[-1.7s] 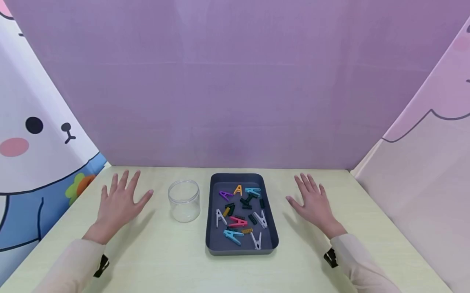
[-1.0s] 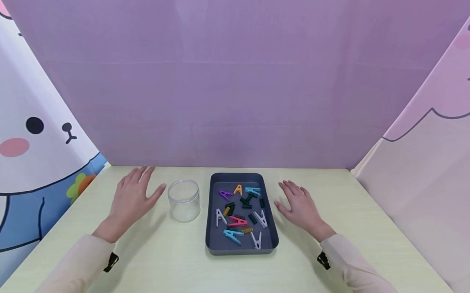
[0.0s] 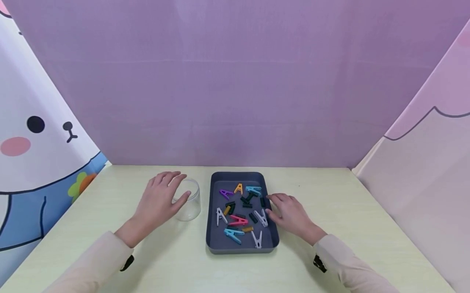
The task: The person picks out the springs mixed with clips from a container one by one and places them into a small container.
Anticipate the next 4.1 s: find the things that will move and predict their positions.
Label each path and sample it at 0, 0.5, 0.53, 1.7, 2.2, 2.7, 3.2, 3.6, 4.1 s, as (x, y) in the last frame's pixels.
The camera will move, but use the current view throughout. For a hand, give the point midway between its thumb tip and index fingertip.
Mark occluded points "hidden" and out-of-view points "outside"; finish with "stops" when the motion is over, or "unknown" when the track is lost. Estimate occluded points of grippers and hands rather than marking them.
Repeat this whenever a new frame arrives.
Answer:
left hand: (185, 186) (200, 192) (201, 193) (222, 207) (225, 209) stops

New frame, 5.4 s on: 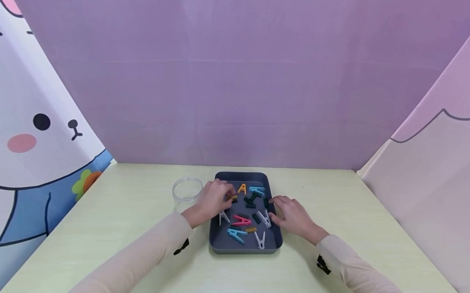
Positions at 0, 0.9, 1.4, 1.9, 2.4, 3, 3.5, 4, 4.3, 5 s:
yellow spring: (232, 197) (206, 180) (192, 183) (192, 187) hidden hidden hidden (187, 198) stops
left hand: (232, 199) (205, 181) (191, 183) (192, 187) (192, 187) (198, 180) (217, 189) (227, 201) (230, 205) (230, 206)

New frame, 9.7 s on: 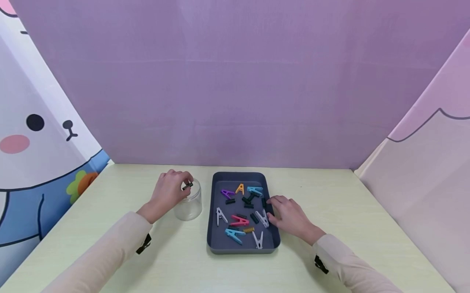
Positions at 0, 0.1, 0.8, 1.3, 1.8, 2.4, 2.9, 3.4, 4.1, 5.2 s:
dark green spring: (188, 184) (188, 185) hidden hidden hidden (189, 197) stops
left hand: (189, 185) (189, 185) (189, 185) (197, 180) (215, 189) (227, 202) (228, 203) (229, 202) (228, 201) (231, 197)

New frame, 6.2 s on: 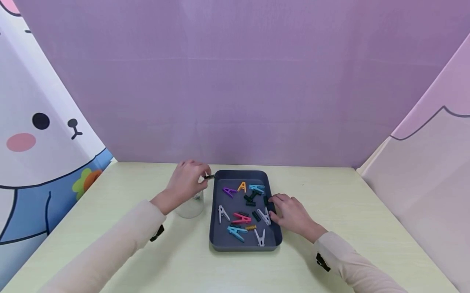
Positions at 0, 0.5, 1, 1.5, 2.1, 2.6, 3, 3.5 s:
dark green spring: (209, 177) (192, 178) (190, 187) (190, 199) (190, 215) (190, 215) (190, 215) hidden
left hand: (207, 179) (189, 180) (186, 187) (187, 188) (192, 184) (203, 184) (216, 192) (232, 204)

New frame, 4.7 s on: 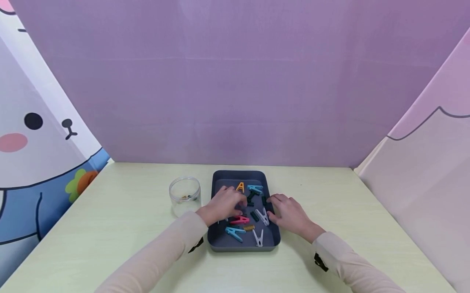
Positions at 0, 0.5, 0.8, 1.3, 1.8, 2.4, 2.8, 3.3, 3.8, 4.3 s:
dark green spring: (243, 214) (243, 214) (242, 214) (242, 213) (241, 211) (235, 201) (223, 188) (200, 180) (188, 184) (187, 188)
left hand: (243, 211) (243, 212) (242, 212) (241, 213) (241, 212) (235, 203) (223, 190) (199, 182) (187, 185) (185, 190)

